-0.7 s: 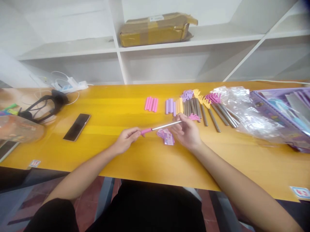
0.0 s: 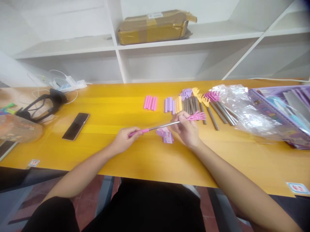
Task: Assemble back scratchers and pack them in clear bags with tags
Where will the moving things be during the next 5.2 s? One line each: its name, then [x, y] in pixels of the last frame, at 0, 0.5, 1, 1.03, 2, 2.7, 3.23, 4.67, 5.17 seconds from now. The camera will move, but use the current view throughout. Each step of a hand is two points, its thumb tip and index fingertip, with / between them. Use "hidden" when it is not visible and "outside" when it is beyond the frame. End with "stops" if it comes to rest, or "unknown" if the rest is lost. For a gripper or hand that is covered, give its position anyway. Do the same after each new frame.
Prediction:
pink handle grip: [139, 133] [138, 130] [137, 132] [137, 133] [143, 144] [145, 140] [147, 96] [80, 71] [91, 72]
telescopic metal rod with pink claw: [172, 123] [175, 122] [171, 126] [170, 126] [162, 140] [163, 137] [164, 95] [210, 59] [200, 64]
left hand: [142, 132]/[143, 134] [141, 130]/[143, 131] [140, 133]/[141, 132] [139, 134]/[141, 132] [147, 145]/[152, 141] [148, 142]/[152, 140] [150, 101]/[143, 101] [86, 70]/[88, 73] [95, 72]/[95, 75]
right hand: [178, 115]/[177, 122] [212, 103]/[195, 105] [185, 112]/[181, 113] [184, 112]/[180, 113] [166, 128]/[163, 130] [164, 125]/[162, 127] [176, 96]/[170, 95] unknown

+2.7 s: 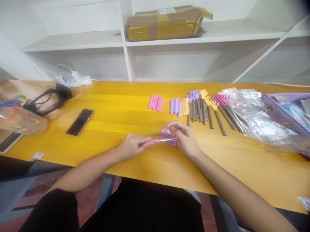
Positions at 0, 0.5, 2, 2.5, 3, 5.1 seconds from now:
pink handle grip: [149, 142] [154, 97] [88, 67] [99, 69] [115, 74] [102, 74]
telescopic metal rod with pink claw: [167, 140] [173, 96] [226, 60] [214, 66] [201, 68] [198, 74]
left hand: [152, 144]/[156, 141] [157, 102]/[149, 101] [94, 66]/[95, 69] [102, 70]/[102, 72] [122, 77]/[122, 79] [106, 75]/[102, 77]
right hand: [169, 127]/[167, 129] [185, 99]/[179, 97] unknown

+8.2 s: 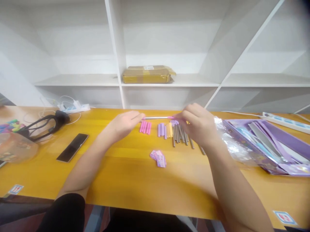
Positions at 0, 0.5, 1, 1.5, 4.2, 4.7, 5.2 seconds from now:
pink handle grip: [143, 118] [106, 105] [107, 105] [104, 104] [136, 121] [137, 121] [140, 123]
telescopic metal rod with pink claw: [161, 118] [183, 107] [180, 108] [176, 107] [152, 119] [154, 120] [158, 123]
left hand: [134, 119]/[139, 120] [105, 106]/[108, 106] [107, 107]/[111, 107] [105, 105]/[107, 106] [137, 122]/[136, 124] [139, 123]/[137, 126] [144, 123]/[143, 124]
right hand: [179, 114]/[182, 120] [246, 106]/[254, 110] [245, 114]/[252, 114] [237, 109]/[244, 111] unknown

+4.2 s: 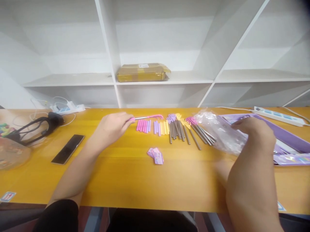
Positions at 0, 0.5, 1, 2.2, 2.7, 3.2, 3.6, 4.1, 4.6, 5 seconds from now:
pink handle grip: [131, 120] [133, 120] [136, 122] hidden hidden hidden [171, 125] [171, 127] [174, 126] [176, 124]
telescopic metal rod with pink claw: [147, 117] [150, 119] [153, 121] [158, 110] [161, 106] [150, 120] [149, 120] [148, 120] [152, 119] [153, 118]
clear plastic bag: hidden hidden [241, 125] [155, 105] [111, 80] [108, 95] [109, 92] [108, 92] [107, 97] [109, 97]
left hand: [133, 121]/[132, 122] [134, 121]/[133, 125] [139, 122]/[139, 123] [166, 137]/[159, 141] [139, 110]/[138, 114] [124, 101]/[124, 106] [128, 103]/[128, 108] [128, 103]/[128, 109] [127, 102]/[127, 109] [130, 103]/[129, 111]

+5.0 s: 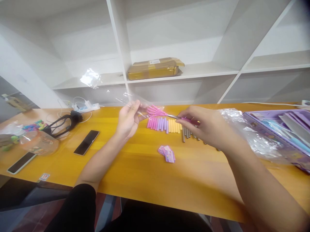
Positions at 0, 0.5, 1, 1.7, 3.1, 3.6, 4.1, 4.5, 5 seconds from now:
pink handle grip: [189, 121] [188, 122] [187, 121] [177, 125] [162, 120] [158, 120] [159, 118] [157, 120] [156, 119]
telescopic metal rod with pink claw: [164, 114] [164, 116] [164, 114] [158, 115] [138, 104] [138, 104] [139, 103] [140, 101] [140, 97]
clear plastic bag: [120, 94] [120, 96] [116, 96] [126, 90] [127, 98] [133, 101] [140, 105] [141, 102] [144, 104]
left hand: [140, 99]/[139, 107] [140, 99]/[140, 107] [148, 106]/[146, 109] [160, 114]/[158, 115] [161, 120]/[162, 116] [147, 103]/[145, 106] [156, 110]/[153, 114] [157, 112]/[156, 117] [162, 118]/[162, 123]
right hand: [178, 121]/[181, 122] [176, 123]/[179, 124] [175, 122]/[178, 123] [166, 127]/[168, 117] [164, 127]/[170, 126] [167, 132]/[166, 126] [168, 127]/[169, 127] [168, 130]/[168, 131] [170, 127]/[171, 132]

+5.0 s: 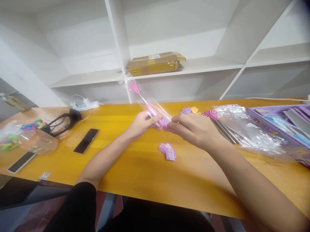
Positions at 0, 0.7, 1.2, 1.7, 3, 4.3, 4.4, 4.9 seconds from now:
pink handle grip: [156, 116] [150, 111] [158, 117] [158, 117] [164, 121] [167, 136] [167, 136] [148, 163]
telescopic metal rod with pink claw: [139, 94] [131, 92] [141, 95] [142, 95] [146, 99] [161, 96] [161, 97] [155, 135]
clear plastic bag: [144, 101] [138, 100] [146, 102] [146, 102] [150, 105] [161, 103] [161, 103] [153, 145]
left hand: [162, 116]/[162, 121] [156, 109]/[156, 117] [164, 120]/[165, 125] [163, 119]/[164, 123] [172, 130]/[168, 127] [167, 140]/[164, 143] [166, 139]/[164, 142] [148, 135]/[151, 136]
right hand: [171, 124]/[172, 129] [171, 129]/[172, 124] [171, 125]/[170, 126] [175, 135]/[174, 133] [172, 123]/[173, 124] [170, 139]/[176, 149] [171, 137]/[177, 149] [153, 169]/[149, 176]

